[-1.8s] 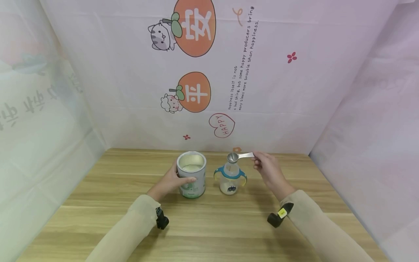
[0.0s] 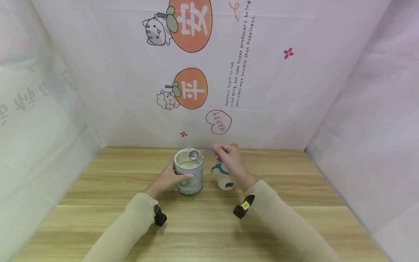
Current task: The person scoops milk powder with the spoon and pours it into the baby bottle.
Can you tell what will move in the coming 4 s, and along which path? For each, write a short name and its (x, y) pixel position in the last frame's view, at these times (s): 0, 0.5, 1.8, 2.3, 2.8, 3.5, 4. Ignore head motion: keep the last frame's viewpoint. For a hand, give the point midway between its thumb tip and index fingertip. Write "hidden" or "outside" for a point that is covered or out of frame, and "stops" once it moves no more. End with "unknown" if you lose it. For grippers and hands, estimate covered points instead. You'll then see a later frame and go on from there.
metal measuring spoon: (201, 154) (194, 159) (188, 163) (186, 164) (185, 164) (186, 163) (187, 161)
right hand: (217, 148) (205, 152) (191, 157) (190, 159) (189, 161) (190, 159) (193, 154)

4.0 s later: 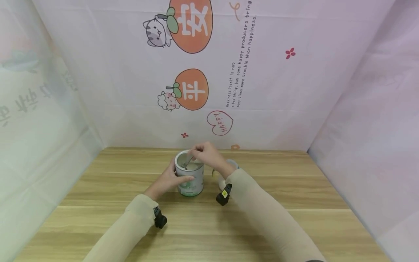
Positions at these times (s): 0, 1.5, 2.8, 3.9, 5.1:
metal measuring spoon: (188, 162) (195, 160) (195, 158) (206, 153) (231, 153)
right hand: (193, 155) (206, 151) (209, 150) (220, 144) (244, 145)

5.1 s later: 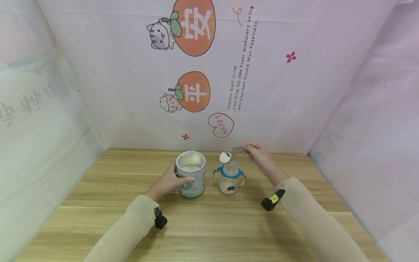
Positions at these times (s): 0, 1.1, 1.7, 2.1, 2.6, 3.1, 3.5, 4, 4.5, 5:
metal measuring spoon: (232, 154) (237, 161) (236, 163) (235, 165) (235, 166) (234, 168) (233, 169) (238, 166) (238, 164) (237, 162)
right hand: (245, 147) (251, 153) (248, 155) (245, 159) (242, 166) (240, 172) (240, 174) (244, 170) (247, 162) (251, 158)

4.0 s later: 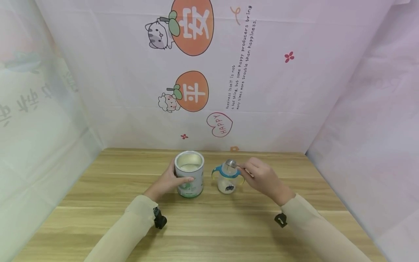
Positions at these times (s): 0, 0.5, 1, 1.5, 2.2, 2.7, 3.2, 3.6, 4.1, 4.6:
metal measuring spoon: (236, 165) (237, 163) (236, 162) (236, 159) (233, 158) (223, 155) (215, 154) (212, 154) (207, 156) (202, 157)
right hand: (242, 170) (246, 162) (249, 157) (254, 153) (249, 153) (241, 153) (233, 153) (229, 152) (224, 152) (219, 153)

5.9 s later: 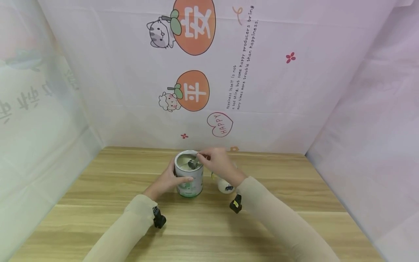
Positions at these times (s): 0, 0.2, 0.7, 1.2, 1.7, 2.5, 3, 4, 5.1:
right hand: (201, 156) (199, 157) (197, 161) (195, 165) (194, 165) (195, 159) (199, 154) (207, 152) (209, 149)

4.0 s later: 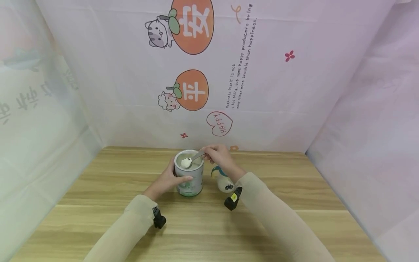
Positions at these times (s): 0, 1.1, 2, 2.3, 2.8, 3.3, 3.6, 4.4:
metal measuring spoon: (192, 159) (194, 157) (198, 154) (202, 154) (212, 154) (222, 154) (229, 156) (237, 159)
right hand: (206, 151) (209, 148) (214, 145) (218, 145) (228, 144) (238, 147) (245, 148) (252, 151)

